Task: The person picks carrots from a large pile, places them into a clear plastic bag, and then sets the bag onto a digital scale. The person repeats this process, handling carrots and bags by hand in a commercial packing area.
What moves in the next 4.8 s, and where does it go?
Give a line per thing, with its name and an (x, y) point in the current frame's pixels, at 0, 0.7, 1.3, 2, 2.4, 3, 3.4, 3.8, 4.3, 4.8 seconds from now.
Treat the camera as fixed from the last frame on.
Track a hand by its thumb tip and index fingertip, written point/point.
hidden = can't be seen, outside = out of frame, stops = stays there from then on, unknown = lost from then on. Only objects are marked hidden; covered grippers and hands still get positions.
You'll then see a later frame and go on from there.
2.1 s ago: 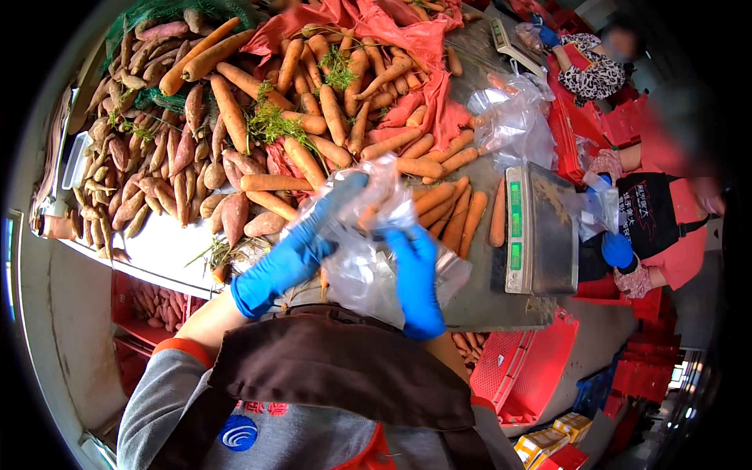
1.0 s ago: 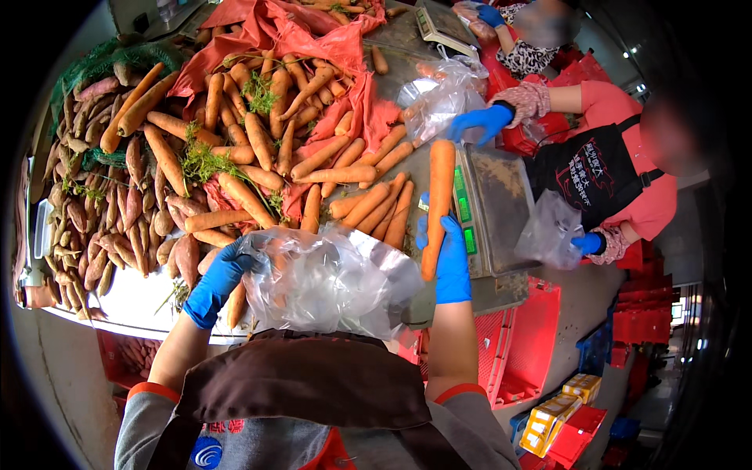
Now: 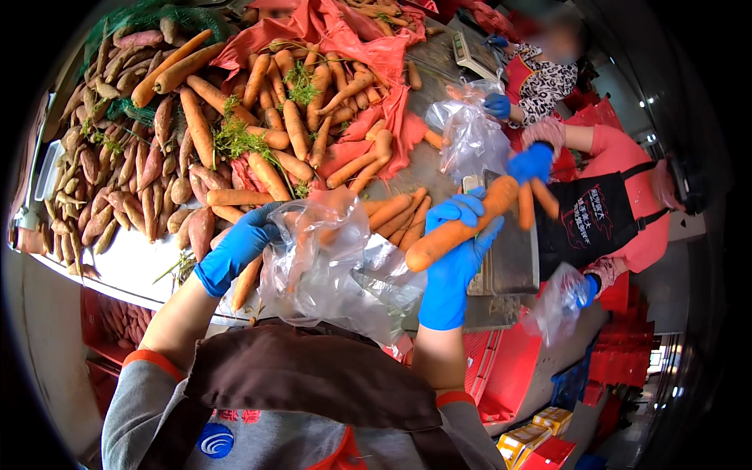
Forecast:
clear plastic bag: (320, 261) (319, 273) (314, 252) (330, 267) (330, 267) (326, 282) (332, 276) (329, 283) (346, 275) (332, 289)
long carrot: (462, 226) (327, 200) (319, 200) (317, 250) (322, 260) (316, 268) (326, 273) (334, 276) (347, 259) (318, 276)
left hand: (279, 232)/(296, 209) (327, 229)/(338, 224) (294, 204)/(322, 195) (263, 227)/(275, 220) (262, 224)/(277, 218) (270, 274)/(280, 241) (296, 303)/(301, 242) (250, 273)/(251, 266) (256, 259)/(274, 259) (271, 299)/(288, 302)
right hand: (502, 219)/(486, 192) (338, 242)/(349, 208) (343, 266)/(332, 243) (360, 283)/(370, 262) (352, 297)/(353, 280) (383, 290)/(385, 270) (311, 299)/(306, 264) (356, 287)/(363, 270) (394, 325)/(397, 306) (341, 236)/(332, 229)

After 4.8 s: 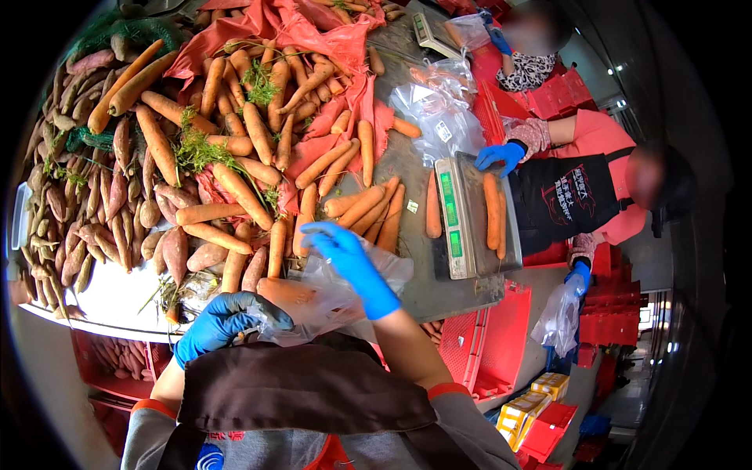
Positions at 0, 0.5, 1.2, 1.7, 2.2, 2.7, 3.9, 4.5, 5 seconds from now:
clear plastic bag: (315, 300) (287, 309) (309, 305) (318, 310) (307, 307) (320, 300) (322, 309) (322, 309) (342, 309)
long carrot: (300, 294) (282, 293) (302, 303) (313, 307) (308, 305) (323, 301) hidden (311, 313) (324, 309)
slender carrot: (277, 247) (275, 256) (335, 235) (330, 232) stops
tapered carrot: (344, 204) (344, 204) (344, 204) (344, 204) (342, 187) (388, 217) (348, 235) (365, 236) (432, 324)
left hand: (256, 320)/(274, 319) (257, 321)/(272, 316) (269, 325)/(281, 320) (269, 318)/(284, 313) (260, 312)/(274, 307) (259, 277)/(275, 287) (330, 284)/(326, 272) (316, 261)/(315, 254) (302, 276)/(309, 277)
right hand: (316, 241)/(306, 233) (268, 243)/(274, 208) (371, 229)/(368, 219) (363, 202)/(366, 180) (339, 194)/(345, 180) (449, 206)/(416, 184) (382, 217)/(341, 210) (366, 236)/(359, 219) (452, 317)/(433, 309)

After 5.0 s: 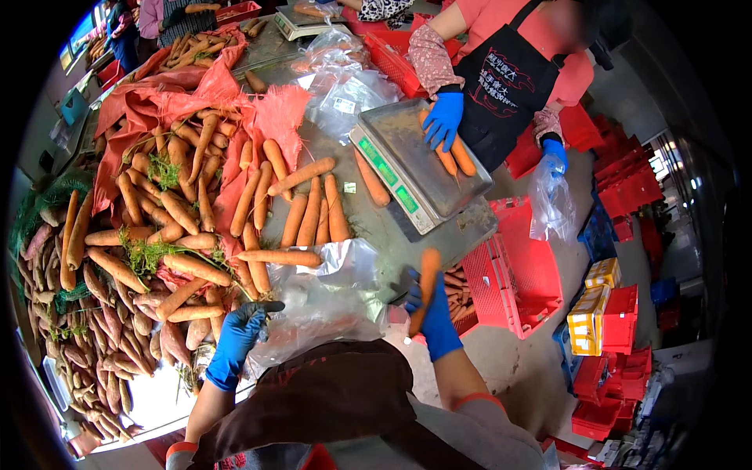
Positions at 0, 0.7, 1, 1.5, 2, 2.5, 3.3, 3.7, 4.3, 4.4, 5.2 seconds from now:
clear plastic bag: (311, 323) (302, 331) (301, 333) (306, 333) (299, 331) (299, 331) (299, 331) (299, 331) (308, 334) stops
long carrot: (303, 329) (295, 334) (290, 332) (296, 332) (287, 336) stops
thick long carrot: (336, 210) (336, 210) (339, 202) (318, 197) (282, 233) (267, 268) (243, 254) (283, 234) (363, 227) (396, 184) (425, 169)
left hand: (264, 311)/(276, 307) (248, 333)/(264, 331) (243, 338)/(256, 334) (243, 330)/(258, 323) (268, 292)/(244, 247) (260, 311)/(253, 286) (228, 305)/(232, 302) (228, 326)/(219, 298) (253, 361)/(258, 366) (251, 361)/(257, 367) (258, 379)/(252, 373)
right hand: (444, 272)/(420, 275) (355, 199)/(352, 195) (330, 202)/(346, 196) (317, 202)/(323, 180) (321, 191)/(295, 184) (282, 199)/(276, 203) (274, 226)/(256, 212) (304, 207)/(289, 198) (365, 228)/(366, 211) (396, 197)/(401, 167) (290, 260)/(283, 234)

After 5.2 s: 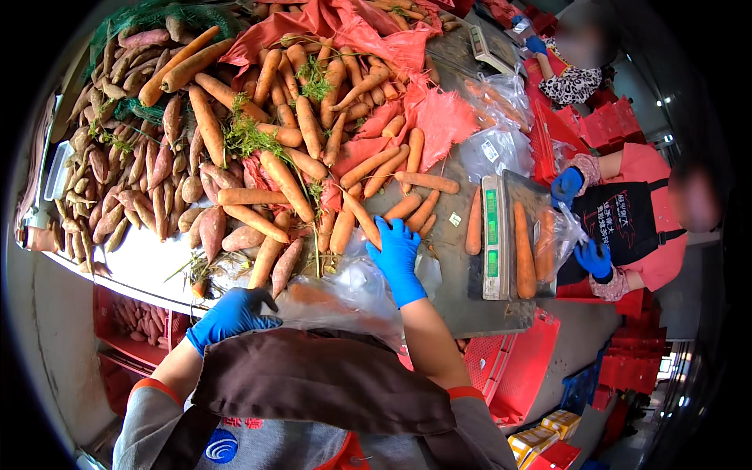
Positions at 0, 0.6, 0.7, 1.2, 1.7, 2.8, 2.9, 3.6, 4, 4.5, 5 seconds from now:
long tapered carrot: (422, 211) (443, 225) (443, 224) (412, 222) (375, 242) (374, 246) (375, 245) (467, 248) (466, 269) (447, 258) (458, 266)
left hand: (277, 322)/(272, 312) (284, 290)/(289, 289) (290, 288)/(295, 286) (324, 235)/(341, 214) (388, 237)/(395, 223) (359, 211)/(376, 210) (359, 210)/(376, 211) (424, 276)/(438, 242) (425, 264)/(426, 275) (415, 252)/(416, 264) (367, 280)/(376, 278)
right hand: (369, 239)/(381, 215) (432, 250)/(452, 236) (432, 247)/(447, 237) (433, 263)/(405, 251) (393, 281)/(375, 267) (383, 285)/(391, 264) (383, 286)/(390, 265) (534, 244)/(501, 230) (524, 255)/(504, 248) (463, 252)/(436, 235) (462, 284)/(444, 270)

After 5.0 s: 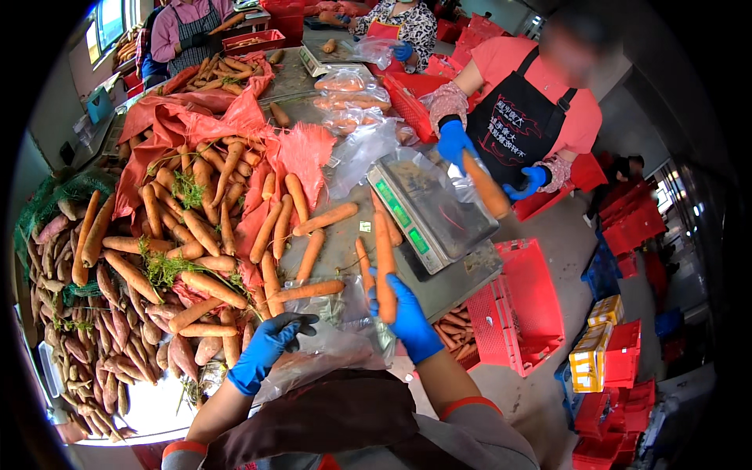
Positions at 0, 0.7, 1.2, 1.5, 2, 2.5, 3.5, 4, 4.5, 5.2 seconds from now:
clear plastic bag: (317, 358) (313, 357) (307, 357) (301, 354) (301, 326) (316, 346) (302, 362) (289, 367) (296, 367) (296, 367)
long carrot: hidden (293, 356) (295, 358) (307, 355) (297, 346) (310, 335) (291, 358) stops
long tapered carrot: (384, 264) (439, 210) stops
medium carrot: (216, 263) (216, 263) (216, 263) (216, 263) (216, 263) (216, 263) (216, 263) (216, 263) (195, 270) (256, 263)
left hand: (303, 328)/(313, 321) (284, 369)/(283, 340) (263, 392)/(260, 377) (242, 346)/(250, 348) (265, 350)/(265, 348) (230, 365)/(230, 361) (224, 382)/(239, 367) (225, 374)/(242, 358) (205, 361)/(213, 343) (162, 281)/(124, 281)
right hand: (391, 279)/(372, 276) (370, 278)/(370, 268) (339, 361)/(338, 335) (339, 333)/(339, 331) (277, 367)/(273, 344) (344, 330)/(344, 323) (429, 182)/(425, 182) (233, 231)/(229, 219) (209, 278)/(204, 258) (302, 298)/(299, 284)

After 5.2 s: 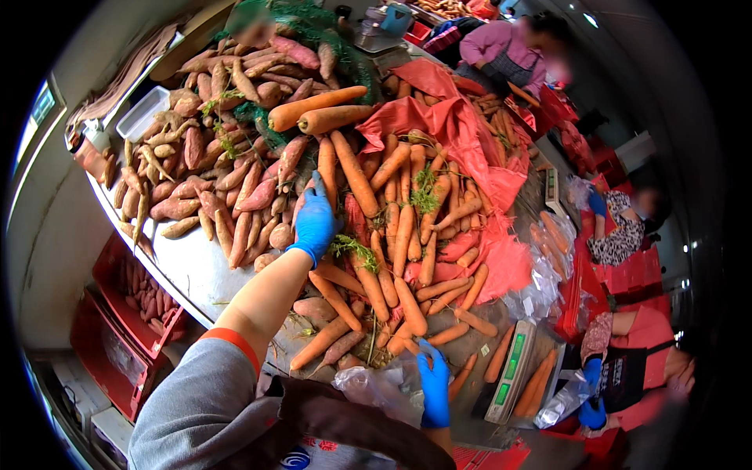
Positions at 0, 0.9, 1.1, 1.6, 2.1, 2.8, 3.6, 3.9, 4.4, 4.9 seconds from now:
large thick carrot: (327, 174) (454, 297) (472, 325) (465, 323) (481, 340) (418, 307) (485, 332) (500, 349) (500, 352) (486, 357)
left hand: (340, 216)/(313, 174) (433, 327)/(445, 314) (455, 350)/(463, 336) (471, 285)/(477, 286) (491, 294)/(502, 306) (437, 250)/(446, 265) (483, 365)/(485, 341) (498, 374)/(510, 345) (500, 385)/(520, 349) (500, 334)/(507, 319)
right hand: (420, 355)/(425, 343) (424, 346)/(443, 320) (438, 362)/(466, 345) (462, 366)/(476, 349) (460, 398)/(459, 402) (516, 360)/(502, 356) (461, 370)/(471, 351) (476, 390)/(497, 366) (476, 393)/(494, 366) (487, 391)/(468, 381)

